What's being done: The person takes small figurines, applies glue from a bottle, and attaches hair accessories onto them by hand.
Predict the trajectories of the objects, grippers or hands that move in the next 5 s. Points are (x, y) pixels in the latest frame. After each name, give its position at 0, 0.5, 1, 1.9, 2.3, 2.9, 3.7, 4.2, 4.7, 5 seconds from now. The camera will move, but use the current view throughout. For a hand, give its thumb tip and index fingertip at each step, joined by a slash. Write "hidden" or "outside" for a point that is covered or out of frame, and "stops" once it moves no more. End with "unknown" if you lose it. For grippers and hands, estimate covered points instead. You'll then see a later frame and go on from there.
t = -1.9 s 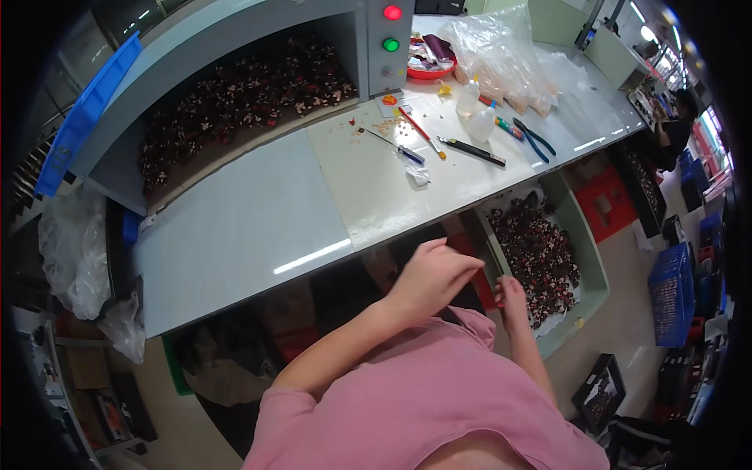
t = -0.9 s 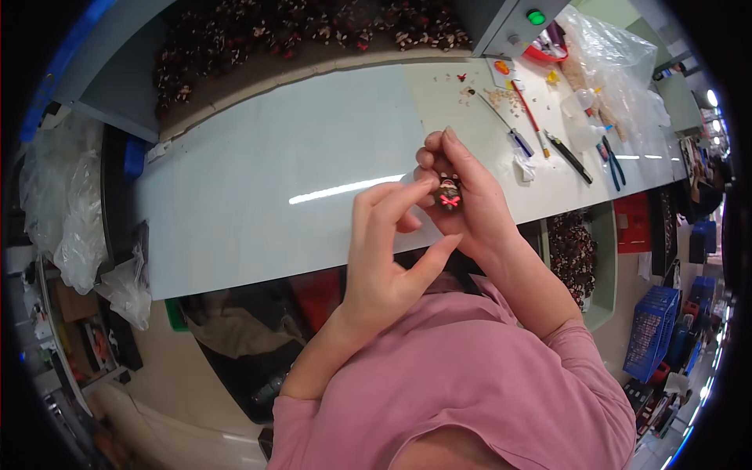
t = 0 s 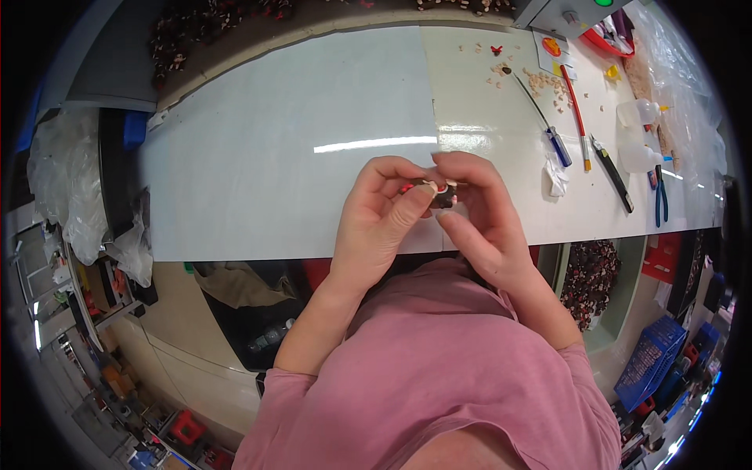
left hand: (422, 189)/(419, 169) (415, 181)/(433, 165) (422, 192)/(439, 162) (420, 208)/(438, 175) (414, 206)/(428, 176) (410, 206)/(418, 177) (418, 207)/(414, 162) (410, 201)/(425, 166) (408, 198)/(421, 169) (413, 194)/(424, 169)
right hand: (445, 217)/(451, 165) (436, 232)/(469, 195) (436, 231)/(470, 194) (429, 229)/(463, 201) (426, 232)/(459, 201) (427, 231)/(460, 200) (428, 225)/(453, 202) stops

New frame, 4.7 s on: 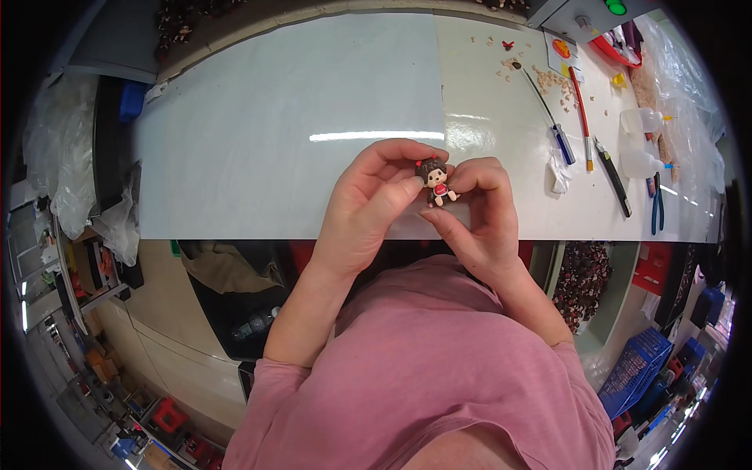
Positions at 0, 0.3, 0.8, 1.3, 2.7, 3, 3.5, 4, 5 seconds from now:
left hand: (415, 179)/(430, 150) (421, 175)/(433, 151) (424, 178)/(440, 139) (424, 173)/(441, 142) (418, 146)/(434, 157) (416, 147)/(434, 156) (421, 149)/(441, 151) (420, 155)/(442, 152) (412, 160)/(433, 149)

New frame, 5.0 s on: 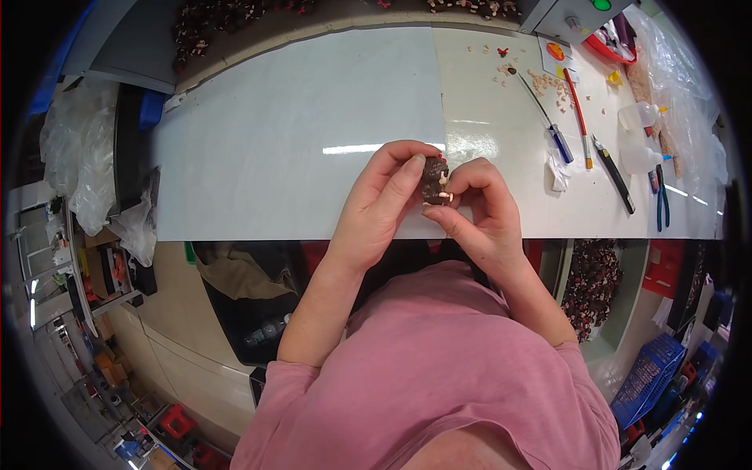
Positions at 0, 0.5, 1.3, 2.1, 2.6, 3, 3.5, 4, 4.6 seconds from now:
small brown figurine with red bow: hidden hidden hidden hidden hidden outside (467, 184) (457, 196) (456, 190)
right hand: (433, 212)/(453, 191) (435, 209)/(452, 189) (630, 274)/(642, 255) (453, 204)/(461, 206) (453, 195)/(460, 197) (459, 216)/(463, 215) (468, 212)/(487, 186) (458, 227)/(479, 196) (455, 221)/(474, 196)

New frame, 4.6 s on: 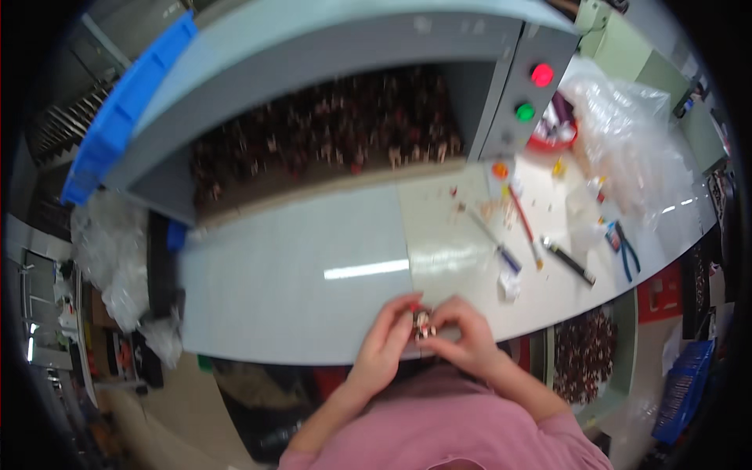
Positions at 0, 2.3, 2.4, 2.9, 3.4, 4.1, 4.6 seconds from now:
left hand: (409, 320)/(418, 296) (418, 329)/(424, 301) (416, 326)/(422, 301) (415, 321)/(422, 304) (418, 323)/(425, 299) (425, 329)/(425, 302) (423, 330)/(426, 304)
right hand: (422, 347)/(436, 326) (425, 345)/(441, 320) (425, 342)/(440, 319) (432, 337)/(441, 319) (433, 335)/(447, 311) (431, 340)/(444, 314) (431, 340)/(443, 318)

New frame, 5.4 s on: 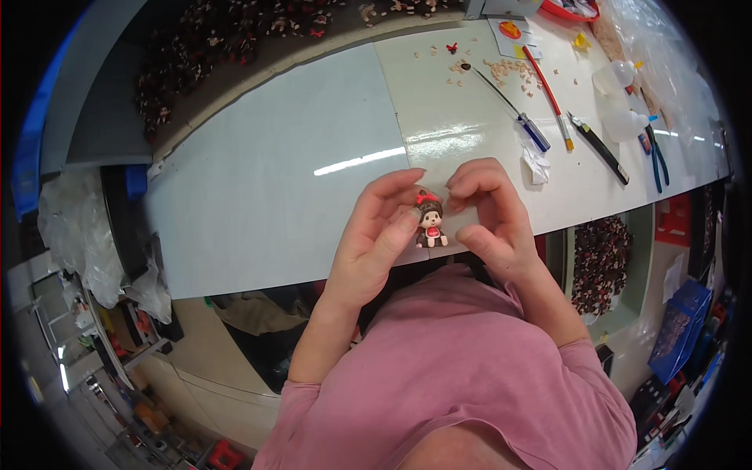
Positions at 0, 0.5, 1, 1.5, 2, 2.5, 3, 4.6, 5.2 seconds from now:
small brown figurine with red bow: (430, 221) (431, 224) (438, 223) (445, 226) (430, 225) (433, 232) (430, 232) (435, 237) (438, 237)
glue bottle with blue nozzle: (623, 125) (623, 125) (623, 125) (623, 125) (623, 125) (623, 125) (622, 119) (529, 230) (529, 229)
left hand: (412, 216)/(424, 177) (413, 211)/(410, 165) (447, 247)/(413, 165) (458, 246)/(415, 169) (442, 247)/(427, 195) (449, 255)/(429, 196) (451, 255)/(426, 202) (457, 267)/(441, 209) (459, 266)/(443, 205)
right hand: (451, 236)/(464, 197) (438, 229)/(429, 189) (437, 226)/(434, 186) (445, 225)/(441, 202) (494, 236)/(506, 196) (641, 137)/(667, 132) (614, 126)/(619, 117) (516, 255)/(536, 210) (518, 256)/(541, 209)

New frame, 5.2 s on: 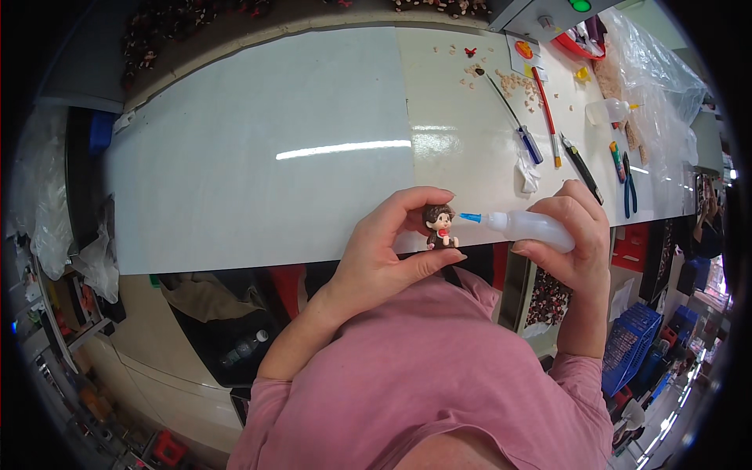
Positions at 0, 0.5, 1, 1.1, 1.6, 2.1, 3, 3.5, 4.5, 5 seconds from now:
glue bottle with blue nozzle: (535, 228) (536, 228) (538, 225) (538, 226) (533, 223) (594, 176) (606, 136) stops
left hand: (457, 259)/(448, 196) (456, 260)/(451, 197) (455, 262)/(452, 191) (456, 262)/(454, 192) (455, 264)/(454, 190) (445, 262)/(445, 193) (453, 257)/(432, 200) (454, 256)/(438, 202) (456, 240)/(432, 194) (451, 235)/(424, 191)
right hand: (514, 254)/(540, 212) (516, 253)/(541, 213) (518, 252)/(542, 209) (517, 253)/(541, 210) (514, 251)/(539, 207) (587, 185)/(596, 160) (439, 235)/(464, 196) (428, 217)/(466, 198) (437, 217)/(468, 200) (429, 217)/(460, 197)

